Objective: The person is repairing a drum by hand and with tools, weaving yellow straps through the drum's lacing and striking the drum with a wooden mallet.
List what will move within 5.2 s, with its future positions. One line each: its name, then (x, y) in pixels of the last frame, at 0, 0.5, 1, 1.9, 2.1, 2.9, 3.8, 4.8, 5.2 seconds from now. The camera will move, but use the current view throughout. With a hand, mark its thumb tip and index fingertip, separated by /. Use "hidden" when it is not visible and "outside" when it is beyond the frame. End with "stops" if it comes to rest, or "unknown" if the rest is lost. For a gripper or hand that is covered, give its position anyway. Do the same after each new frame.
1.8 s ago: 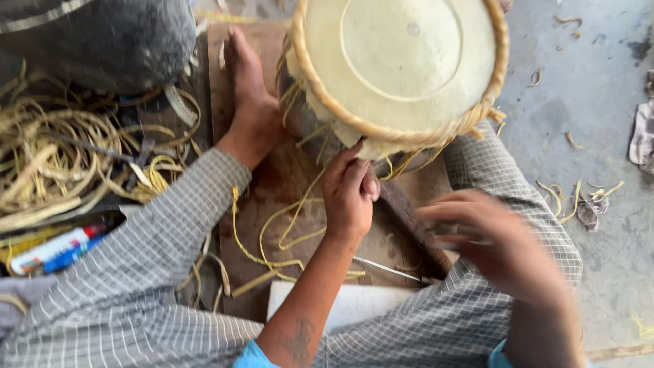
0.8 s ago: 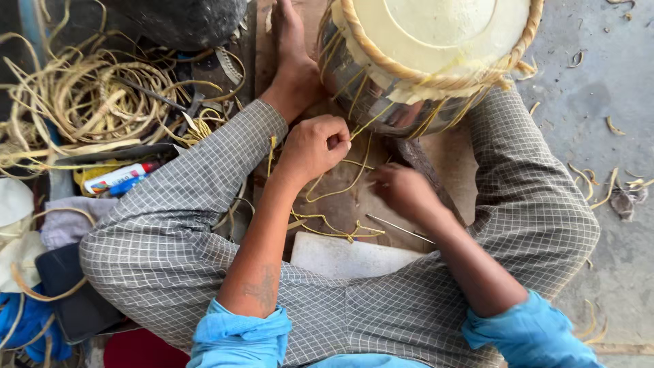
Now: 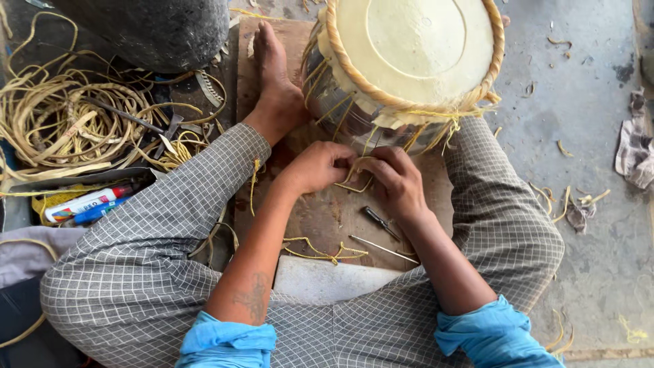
hand drum with cream skin head: (404, 61) (404, 61) (385, 57) (380, 80) (385, 93) (405, 29) (394, 19) (372, 33) (385, 28)
black-handled awl: (378, 222) (378, 222) (378, 222) (378, 222) (380, 230) (451, 84) (390, 89) stops
yellow lacing cord: (356, 176) (372, 159) (391, 134) (394, 149) (390, 153) (393, 134) (387, 157) (387, 123) (387, 125)
left hand: (348, 175)/(353, 166) (368, 130)/(370, 134) (375, 113)/(373, 118) (383, 116)/(380, 129) (378, 120)/(376, 132) (381, 112)/(381, 118) stops
right hand: (375, 173)/(362, 160) (381, 165)/(380, 157) (399, 125)/(402, 117) (408, 171)/(404, 166) (391, 237)/(392, 229) (431, 102)/(484, 60) (388, 104)/(390, 71) (402, 100)/(412, 65) (391, 102)/(393, 67)

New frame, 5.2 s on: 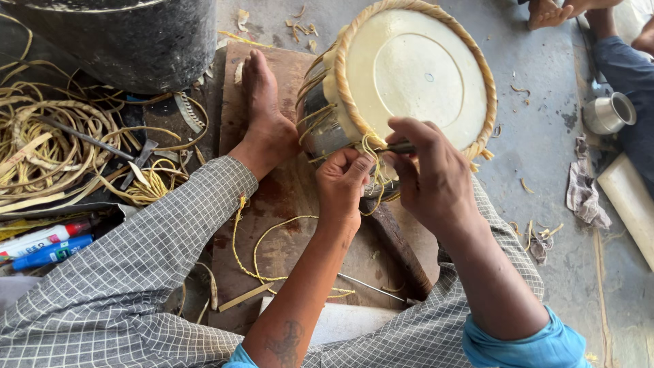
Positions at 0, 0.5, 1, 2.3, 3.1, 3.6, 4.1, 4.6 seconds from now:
black-handled awl: (399, 148) (428, 155) (410, 146) (428, 143) (411, 142) (418, 138) (401, 133) (433, 134)
right hand: (388, 152)/(396, 121) (417, 161)/(440, 136) (400, 155)/(403, 129) (405, 152)/(417, 116) (394, 152)/(399, 119) (401, 151)/(409, 116) (386, 145)/(391, 105) (404, 148)/(430, 108)

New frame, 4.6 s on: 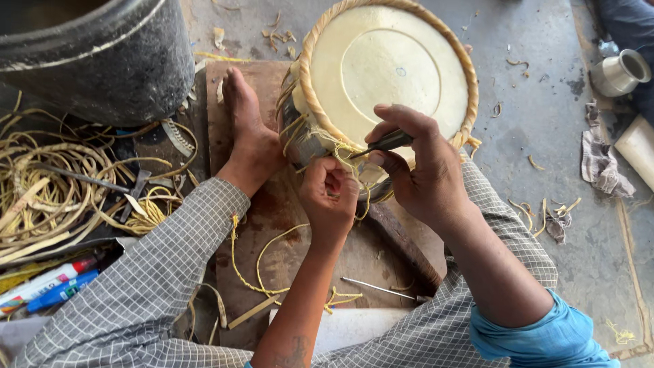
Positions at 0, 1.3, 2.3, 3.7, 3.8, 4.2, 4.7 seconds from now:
hand drum with cream skin head: (380, 86) (377, 87) (380, 87) (384, 115) stops
black-handled awl: (386, 142) (377, 152) (362, 157) hidden hidden (359, 286) (359, 286)
yellow lacing cord: (356, 172) (351, 174) (347, 166) (314, 172) (312, 173) (347, 190) (350, 204)
left hand: (348, 174)/(344, 173) (343, 167)/(341, 177) (342, 168)/(338, 181) (291, 176)/(289, 181) (286, 178)/(283, 183) (328, 193)/(321, 188) (344, 200)/(340, 192)
right hand: (373, 153)/(388, 110) (367, 161)/(367, 123) (361, 160)/(353, 126) (388, 269)/(372, 245) (384, 265)/(365, 251) (369, 202)/(381, 173) (359, 224)/(363, 217)

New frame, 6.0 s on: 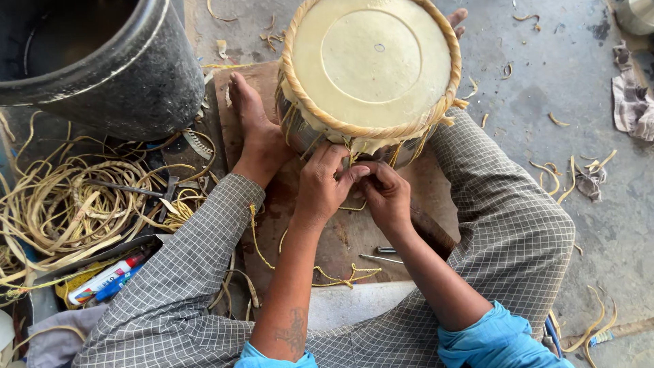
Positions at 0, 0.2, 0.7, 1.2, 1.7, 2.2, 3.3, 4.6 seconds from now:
hand drum with cream skin head: (368, 77) (368, 77) (368, 77) (356, 82) (382, 84) (390, 83) (396, 89) (396, 89)
yellow lacing cord: (352, 162) (356, 159) (352, 160) (376, 180) (378, 176) (371, 176) (354, 192) (384, 181)
left hand: (366, 168)/(348, 155) (354, 164)/(355, 156) (349, 162)/(340, 161) (375, 181)/(364, 192) (375, 180)/(362, 187) (373, 177)/(363, 195) (335, 209)/(338, 204) (370, 181)/(375, 175)
right hand: (363, 179)/(359, 169) (360, 178)/(358, 173) (354, 188)/(356, 173) (381, 179)/(391, 175) (388, 184)/(395, 178) (363, 176)/(352, 176) (366, 180)/(360, 184) (391, 189)/(392, 181)

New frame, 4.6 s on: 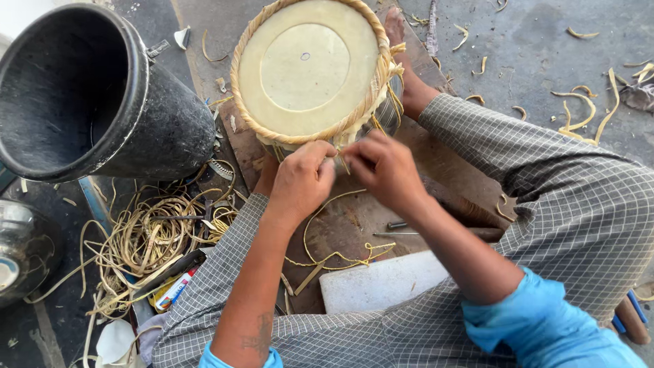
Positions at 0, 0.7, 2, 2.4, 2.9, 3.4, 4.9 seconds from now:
yellow lacing cord: (340, 157) (341, 153) (336, 158) (333, 152) (326, 141) (333, 153) (339, 150)
left hand: (328, 161)/(331, 154) (334, 155)/(334, 152) (319, 166)/(320, 159) (327, 157)/(328, 149) (318, 149)/(318, 140) (327, 153)/(329, 151) (330, 150)/(328, 146)
right hand: (348, 163)/(348, 155) (345, 171)/(351, 155) (357, 177)/(350, 166) (340, 143)/(342, 138) (326, 137)/(328, 130) (343, 160)/(344, 149) (342, 138)/(345, 132)

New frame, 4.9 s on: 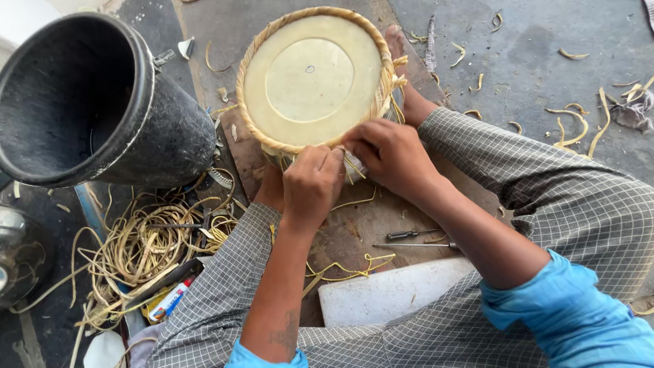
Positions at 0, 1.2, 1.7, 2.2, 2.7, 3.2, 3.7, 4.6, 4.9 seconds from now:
yellow lacing cord: (347, 158) (344, 156) (346, 158) (351, 159) (343, 156) (350, 161) (347, 160) (357, 200) (312, 158)
left hand: (338, 158)/(337, 154) (325, 161)/(322, 161) (319, 165)/(315, 164) (345, 157)/(343, 150) (338, 160)/(337, 158) (338, 160)/(334, 158) (322, 160)/(319, 169) (330, 167)/(329, 169) (289, 147)/(291, 157)
right hand: (351, 146)/(354, 140) (370, 158)/(367, 151) (377, 161)/(370, 156) (358, 159)/(360, 151) (355, 151)/(358, 140) (366, 164)/(368, 153) (370, 161)/(374, 154) (379, 241)/(373, 231) outside

